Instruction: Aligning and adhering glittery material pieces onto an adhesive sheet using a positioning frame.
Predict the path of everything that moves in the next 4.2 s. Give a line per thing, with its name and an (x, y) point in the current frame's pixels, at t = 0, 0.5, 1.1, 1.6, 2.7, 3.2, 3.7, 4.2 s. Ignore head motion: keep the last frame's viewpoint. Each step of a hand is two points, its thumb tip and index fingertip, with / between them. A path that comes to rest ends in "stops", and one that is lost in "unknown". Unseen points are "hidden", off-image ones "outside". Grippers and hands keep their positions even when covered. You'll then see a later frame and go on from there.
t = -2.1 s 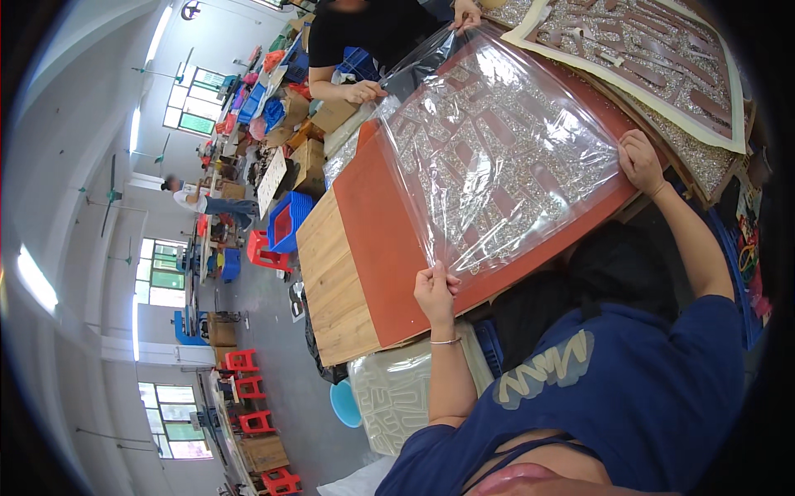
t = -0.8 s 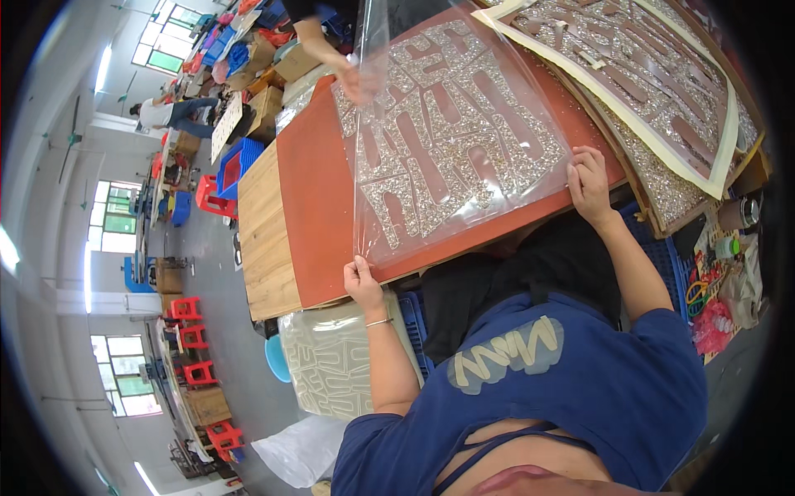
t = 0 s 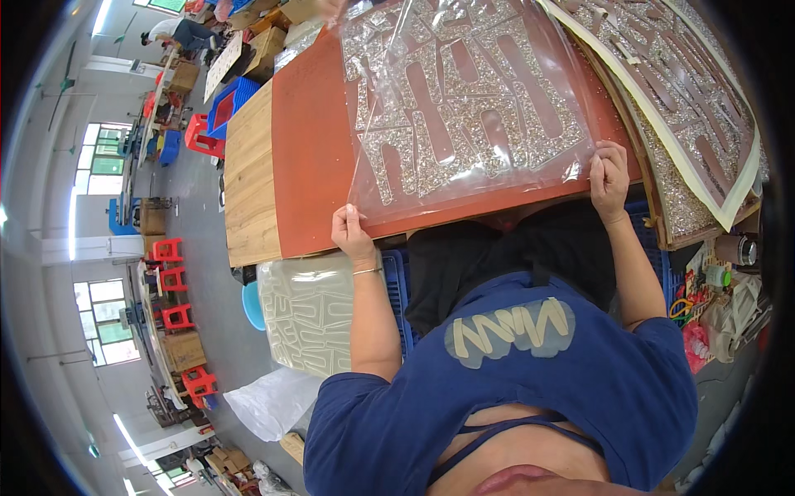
clear plastic film: (460, 97) (457, 102) (465, 103) (463, 97) (442, 77) stops
left hand: (348, 208)/(356, 214) (350, 206)/(359, 213) (361, 200)/(361, 213) (365, 199)/(364, 210) (388, 208)/(356, 197) (400, 101)/(375, 93) (414, 173)/(390, 151) (377, 291)/(354, 285)
right hand: (597, 158)/(597, 167) (588, 160)/(593, 168) (585, 156)/(591, 162) (583, 156)/(590, 160) (512, 155)/(532, 111) (461, 75)/(462, 50) (546, 145)/(555, 111) (564, 115)/(567, 96)

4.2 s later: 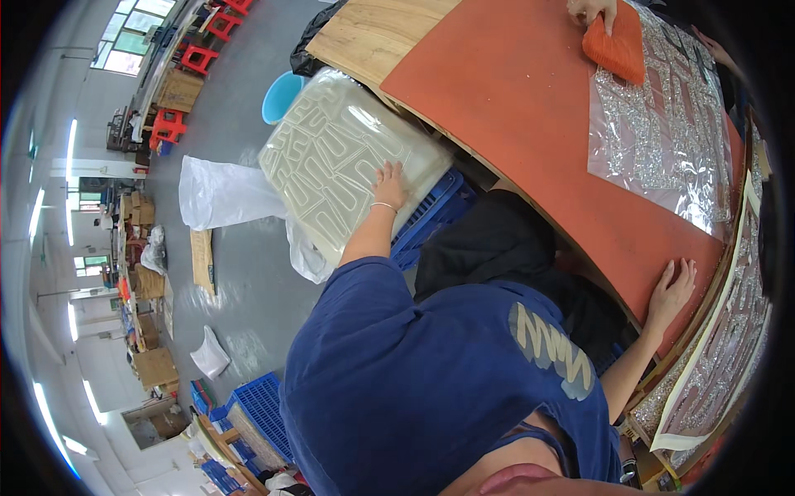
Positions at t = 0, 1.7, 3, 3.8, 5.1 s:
clear adhesive sheet with white outlines: (345, 159) (345, 159) (336, 165) (344, 173) (302, 177)
left hand: (412, 190)/(397, 165) (415, 141)/(384, 137) (366, 172)/(368, 177) (406, 216)/(392, 198) (307, 199)/(319, 218)
right hand: (672, 264)/(685, 258) (676, 272)/(686, 266) (676, 265)/(686, 258) (529, 233)/(525, 224) (352, 222)/(339, 195)

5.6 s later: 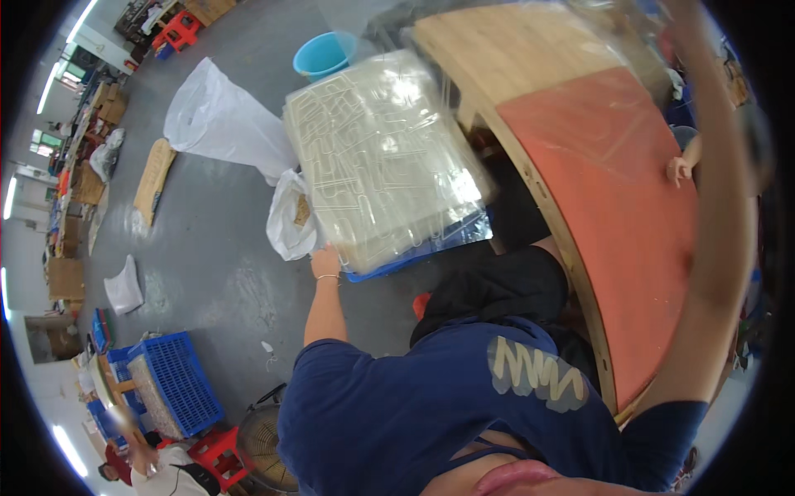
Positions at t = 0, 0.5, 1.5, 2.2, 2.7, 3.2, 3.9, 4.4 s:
clear adhesive sheet with white outlines: (542, 147) (763, 214) (641, 231) stops
left hand: (330, 246)/(328, 255) (540, 155)/(561, 168) (609, 173)/(611, 163) (608, 174)/(606, 145) (688, 209)/(689, 197) unknown

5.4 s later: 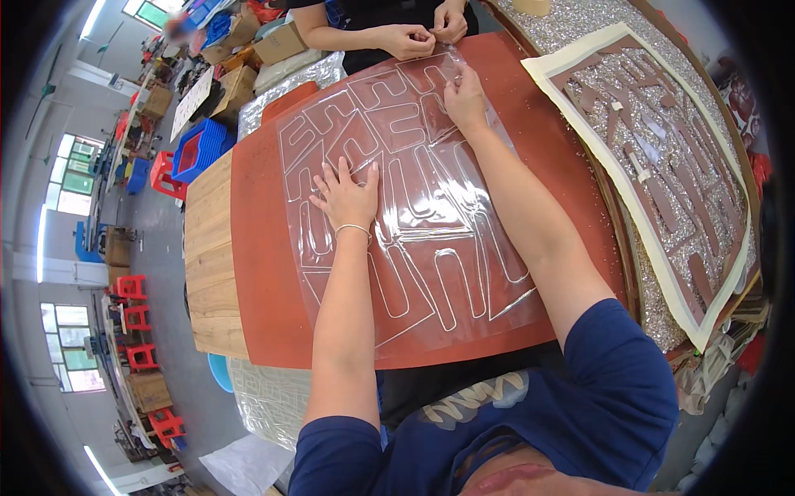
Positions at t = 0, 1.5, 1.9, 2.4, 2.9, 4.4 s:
clear plastic film: hidden (405, 192) (399, 196) (436, 195) (405, 206) (395, 214)
left hand: (374, 169)/(339, 160) (378, 167)/(343, 159) (381, 155)/(346, 144) (359, 108)/(330, 102) (370, 106)/(343, 93) (325, 157)/(323, 150)
right hand: (448, 84)/(452, 66) (411, 96)/(401, 73) (417, 70)/(411, 49) (425, 68)/(415, 62) (408, 137)/(400, 131) (440, 213)/(423, 202)

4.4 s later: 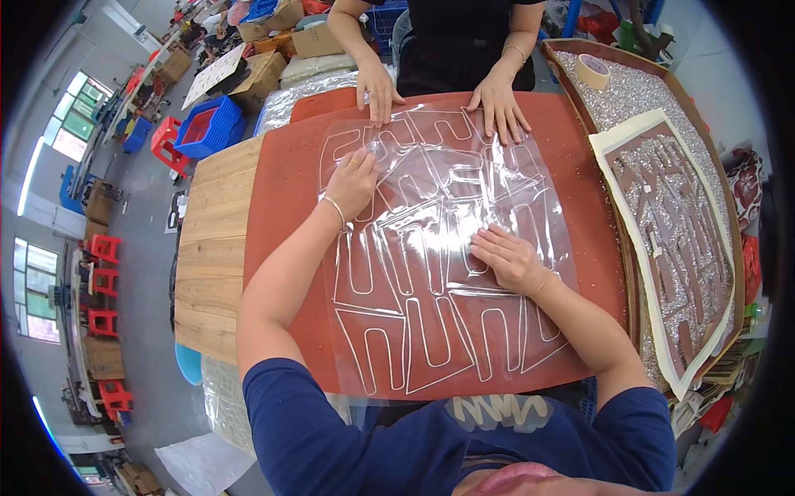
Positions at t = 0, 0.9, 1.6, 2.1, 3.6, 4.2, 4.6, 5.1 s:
clear plastic film: (441, 248) (442, 257) (441, 266) (442, 254) (440, 386) (440, 444) (451, 431) (413, 424)
left hand: (375, 172)/(375, 165) (350, 166)/(356, 146) (329, 154)/(340, 146) (330, 146)/(333, 142) (323, 413)/(323, 407) (452, 465)/(430, 452) (456, 463)/(463, 455) outside/(330, 491)
right hand: (487, 256)/(476, 243) (488, 265)/(479, 252) (501, 288)/(489, 280) (496, 278)/(482, 269) (522, 458)/(514, 461) (492, 491)/(478, 492) (533, 269)/(533, 239) (515, 365)/(508, 349)

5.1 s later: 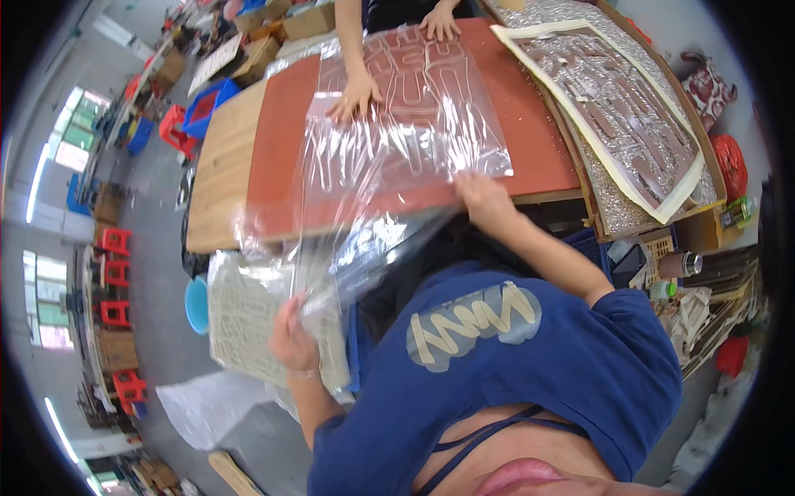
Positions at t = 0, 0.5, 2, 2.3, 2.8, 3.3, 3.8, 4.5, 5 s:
clear plastic film: (373, 217) (344, 206) (224, 156) (401, 83) (343, 113) (258, 203) (246, 192) (222, 172) (230, 162)
left hand: (298, 313)/(296, 293) (239, 320)/(232, 301) (194, 412)/(194, 367) (272, 254)/(307, 190) (190, 203)/(193, 180) (188, 253)/(190, 249) (197, 258)/(190, 259) (241, 242)/(236, 235) (278, 239)/(274, 245)
right hand: (470, 193)/(458, 176) (493, 156)/(480, 138) (330, 1)/outside outside outside (223, 86)/(219, 87) (250, 89)/(247, 73) (314, 228)/(302, 225) (614, 159)/(639, 149)

